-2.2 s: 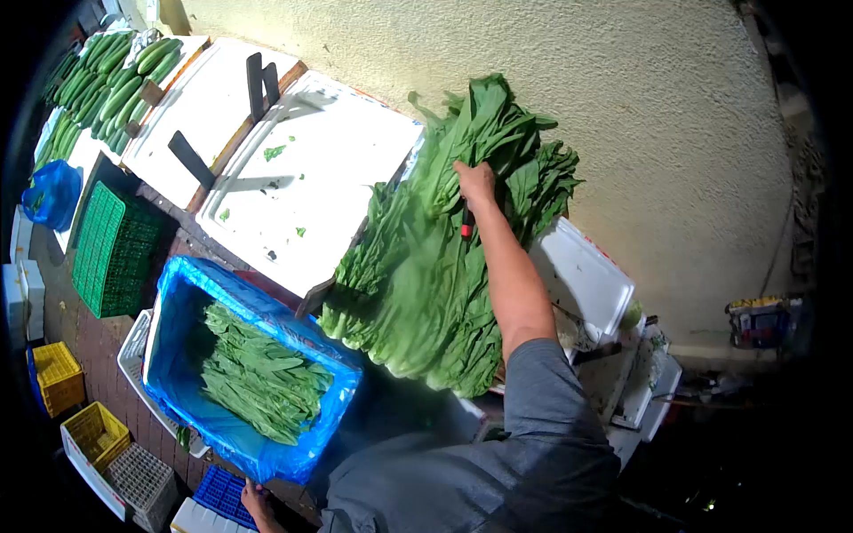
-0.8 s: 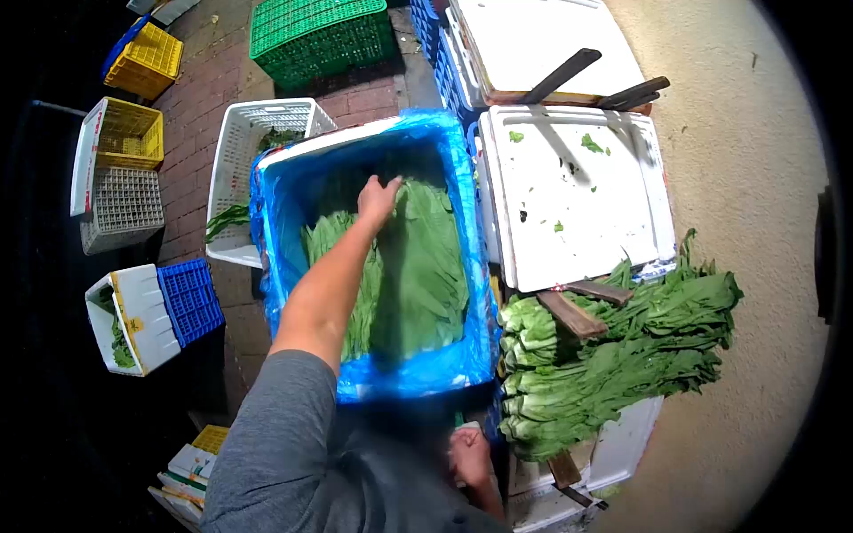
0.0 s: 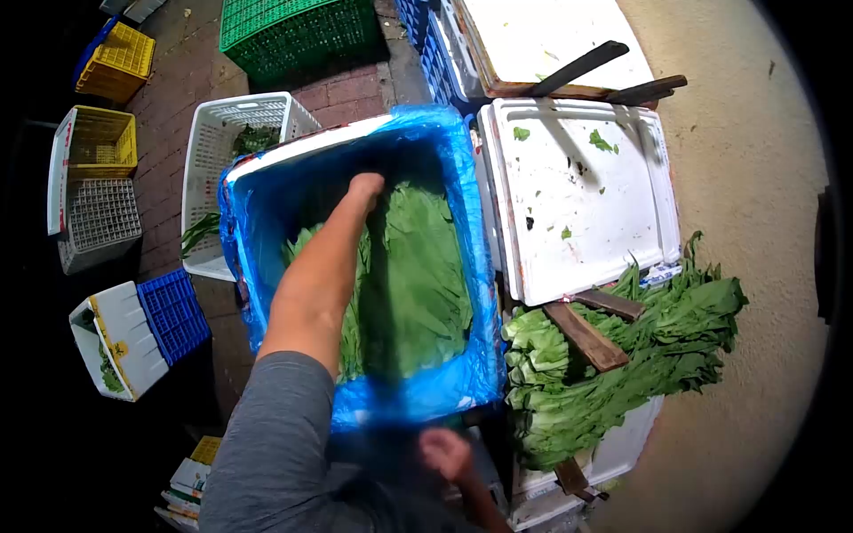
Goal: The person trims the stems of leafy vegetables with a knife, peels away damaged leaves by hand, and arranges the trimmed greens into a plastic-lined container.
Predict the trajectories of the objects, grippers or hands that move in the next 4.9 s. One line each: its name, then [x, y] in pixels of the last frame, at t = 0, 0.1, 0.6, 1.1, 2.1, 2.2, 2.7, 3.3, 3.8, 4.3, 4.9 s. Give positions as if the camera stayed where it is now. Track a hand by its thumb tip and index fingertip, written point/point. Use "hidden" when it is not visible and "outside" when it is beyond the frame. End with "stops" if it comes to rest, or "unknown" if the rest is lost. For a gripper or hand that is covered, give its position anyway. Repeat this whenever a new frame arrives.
knife with red and black handle: hidden hidden [436, 271] hidden hidden hidden [425, 250] [403, 309] [380, 371] [408, 453] [212, 432]
long-leaf lettuce head: hidden hidden hidden hidden hidden hidden [372, 269] [315, 261] [309, 336] [158, 361] [122, 388]
long-leaf lettuce head: hidden hidden hidden hidden hidden hidden [418, 268] [388, 249] [360, 302] [360, 302] hidden
long-leaf lettuce head: hidden hidden hidden hidden hidden hidden [422, 256] [399, 240] [381, 298] [381, 298] hidden
left hand: [376, 181]/[380, 182] [381, 180]/[384, 180] [378, 173]/[375, 169] [377, 177]/[378, 184] [381, 170]/[389, 176] [384, 168]/[394, 176] [380, 167]/[390, 171] [321, 236]/[317, 211] [279, 311]/[278, 295] [96, 327]/[107, 299] [117, 374]/[96, 335]
right hand: [423, 448]/[422, 440] [421, 399]/[429, 376] [430, 283]/[455, 267] [440, 280]/[453, 269] [391, 192]/[426, 192] [395, 186]/[431, 191] [398, 187]/[432, 187] [350, 236]/[380, 215] [353, 305]/[379, 288] [415, 389]/[391, 391] [117, 406]/[96, 358]

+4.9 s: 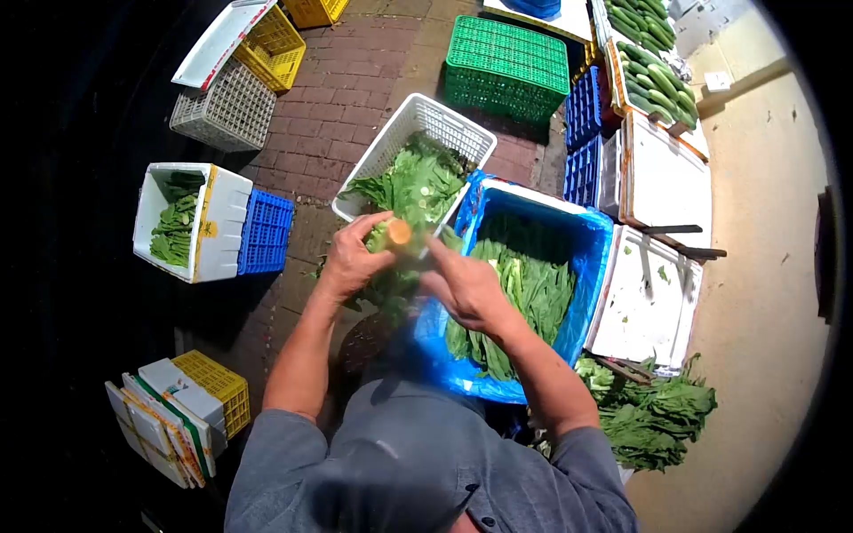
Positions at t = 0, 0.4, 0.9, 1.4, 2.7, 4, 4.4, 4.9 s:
knife with red and black handle: [462, 335] [382, 259] [418, 257] [444, 255] hidden [606, 479] [609, 475] [598, 470]
long-leaf lettuce head: [386, 269] [379, 273] [374, 272] [353, 268] [456, 249] [649, 469] [647, 461] [641, 453]
left hand: [398, 257]/[389, 215] [393, 266]/[389, 224] [379, 266]/[382, 235] [362, 259]/[354, 224] [468, 353]/[486, 328] [477, 348]/[472, 332] [486, 342]/[477, 325] [489, 350]/[480, 332]
right hand: [424, 281]/[431, 235] [394, 270]/[402, 223] [396, 252]/[379, 223] [411, 190]/[412, 201] [479, 282]/[465, 275] [630, 471]/[632, 473] [636, 468]/[629, 469] [625, 457]/[621, 460]

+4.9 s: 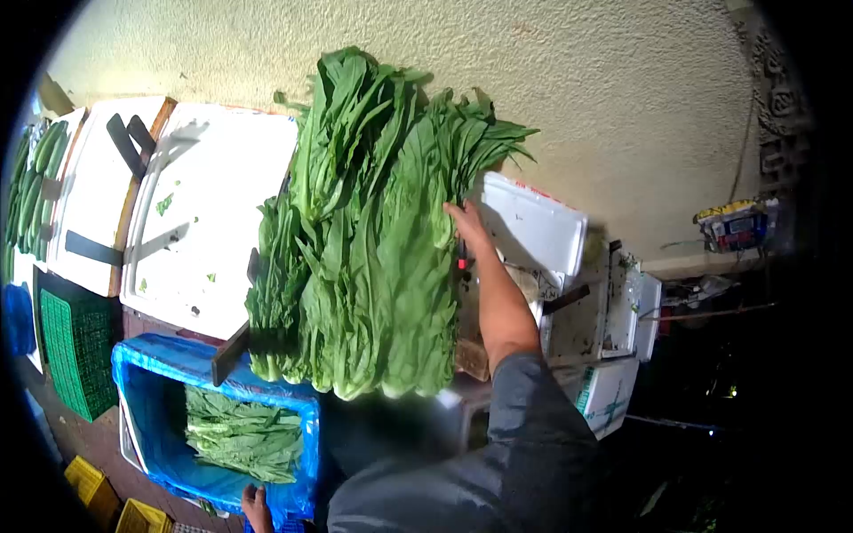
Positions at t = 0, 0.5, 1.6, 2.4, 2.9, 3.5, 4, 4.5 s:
knife with red and black handle: [462, 252] [462, 264] [361, 499] outside hidden hidden outside outside
long-leaf lettuce head: hidden hidden [244, 454] outside hidden hidden hidden outside
left hand: [260, 489]/[251, 484] [259, 485]/[251, 479] [208, 449]/[205, 452] outside unknown
right hand: [447, 205]/[457, 201] [459, 207]/[456, 209] [331, 469]/[330, 476] outside unknown

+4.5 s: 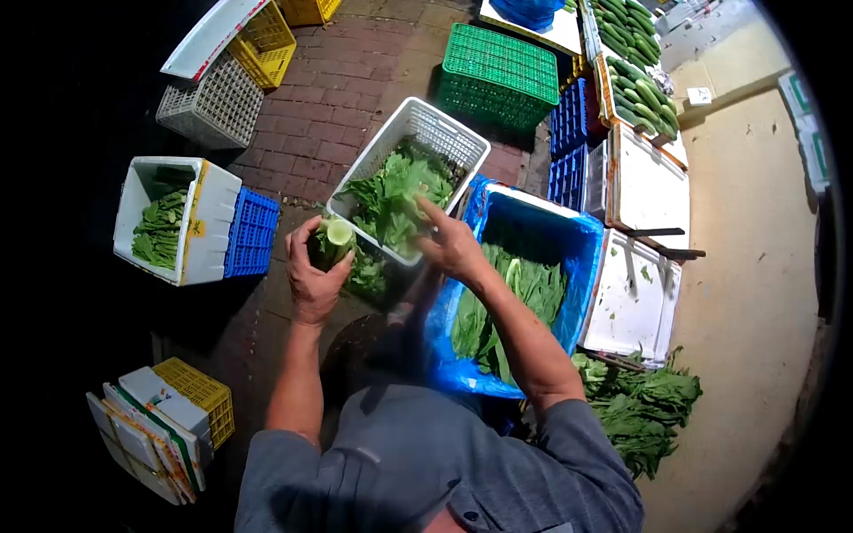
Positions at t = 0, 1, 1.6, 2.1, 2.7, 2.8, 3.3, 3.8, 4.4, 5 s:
knife with red and black handle: [531, 329] [618, 410] hidden hidden [613, 454] [616, 455] [605, 477] [541, 446] [590, 334] hidden
long-leaf lettuce head: [350, 259] [642, 392] [646, 426] [648, 462] [643, 447] stops
long-leaf lettuce head: [520, 313] [520, 313] [520, 313] [520, 313] [520, 313] [520, 313] [520, 313] [506, 321] [542, 321] [466, 269]
browned lettuce stem slice: hidden hidden hidden hidden hidden hidden hidden hidden [568, 296] [495, 268]
left hand: [350, 255]/[320, 220] [573, 388]/[580, 372] [638, 423]/[630, 422] [666, 459]/[667, 442] [550, 370]/[539, 360] [528, 361]/[516, 353] [523, 313]/[511, 309] [521, 282]/[509, 269] [559, 316]/[566, 281] [493, 292]/[480, 235]
right hand: [419, 240]/[421, 207] [647, 387]/[641, 371] [640, 438]/[640, 427] [641, 472]/[636, 464] [638, 440]/[637, 450] [641, 442]/[639, 450] [634, 464]/[632, 464] [555, 426]/[542, 423] [589, 345]/[605, 317] [496, 298]/[505, 261]

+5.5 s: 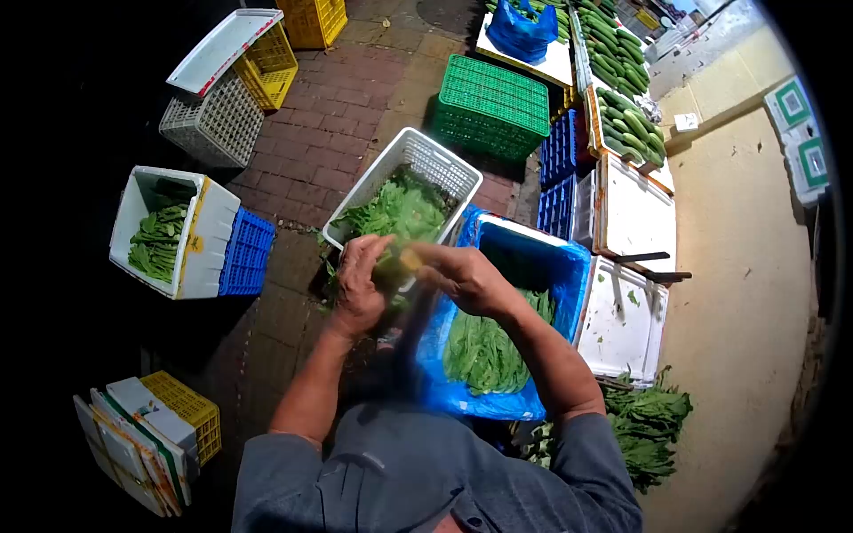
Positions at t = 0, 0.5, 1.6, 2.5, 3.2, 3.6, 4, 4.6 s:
knife with red and black handle: hidden hidden hidden [629, 472] [611, 453] [608, 465] [555, 446] [475, 367]
long-leaf lettuce head: [391, 277] [317, 266] [524, 314] [661, 467] [646, 448] [645, 441] stops
browned lettuce stem slice: [412, 260] [435, 187] hidden hidden hidden hidden hidden hidden
left hand: [395, 277]/[391, 238] [300, 265]/[272, 238] [459, 357]/[466, 323] [442, 377]/[437, 364] [487, 389]/[479, 372] [490, 385]/[480, 372] [483, 399]/[477, 386] [480, 398]/[477, 397]
right hand: [423, 274]/[410, 245] [439, 200]/[439, 180] [531, 330]/[522, 319] [654, 461]/[651, 465] [634, 439]/[631, 442] [640, 452]/[640, 460] [566, 424]/[563, 421] [479, 373]/[479, 373]

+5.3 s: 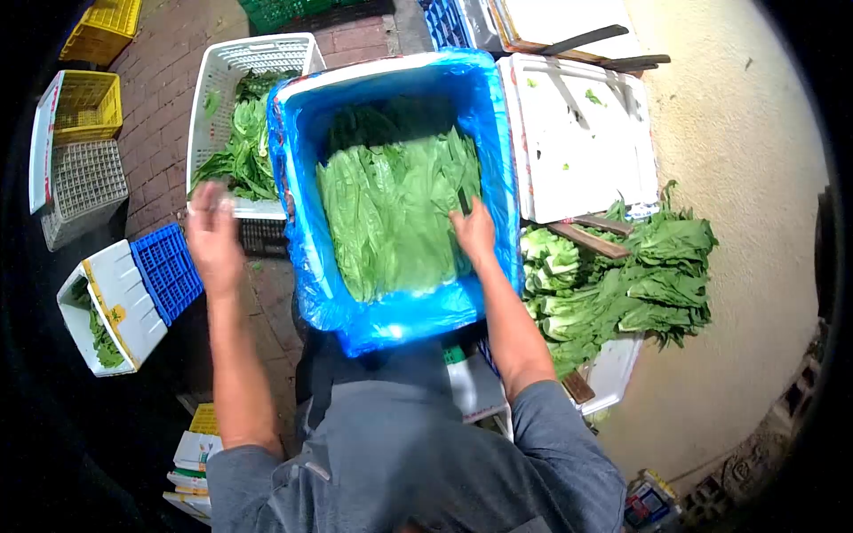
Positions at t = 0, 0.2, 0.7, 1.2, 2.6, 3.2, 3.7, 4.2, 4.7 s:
knife with red and black handle: [464, 204] [452, 177] [447, 165] [453, 155] [400, 203] [461, 307] [470, 296] [453, 319] hidden
bunch of long-leaf lettuce: [444, 207] [444, 207] [443, 209] [443, 204] [425, 201] [419, 210] [424, 210] [417, 211] [422, 226]
left hand: [229, 200]/[208, 183] [377, 234]/[367, 220] [434, 197]/[410, 179] [435, 187]/[424, 184] [364, 210]/[364, 206] [374, 192]/[360, 190] [442, 250]/[458, 253] [414, 255]/[422, 257] [390, 300]/[396, 293]
right hand: [454, 216]/[474, 198] [444, 185]/[474, 167] [446, 176]/[461, 161] [456, 166]/[462, 161] [372, 190]/[376, 180] [472, 257]/[480, 257] [484, 239]/[489, 241] [458, 254]/[457, 260] [462, 308]/[475, 297]

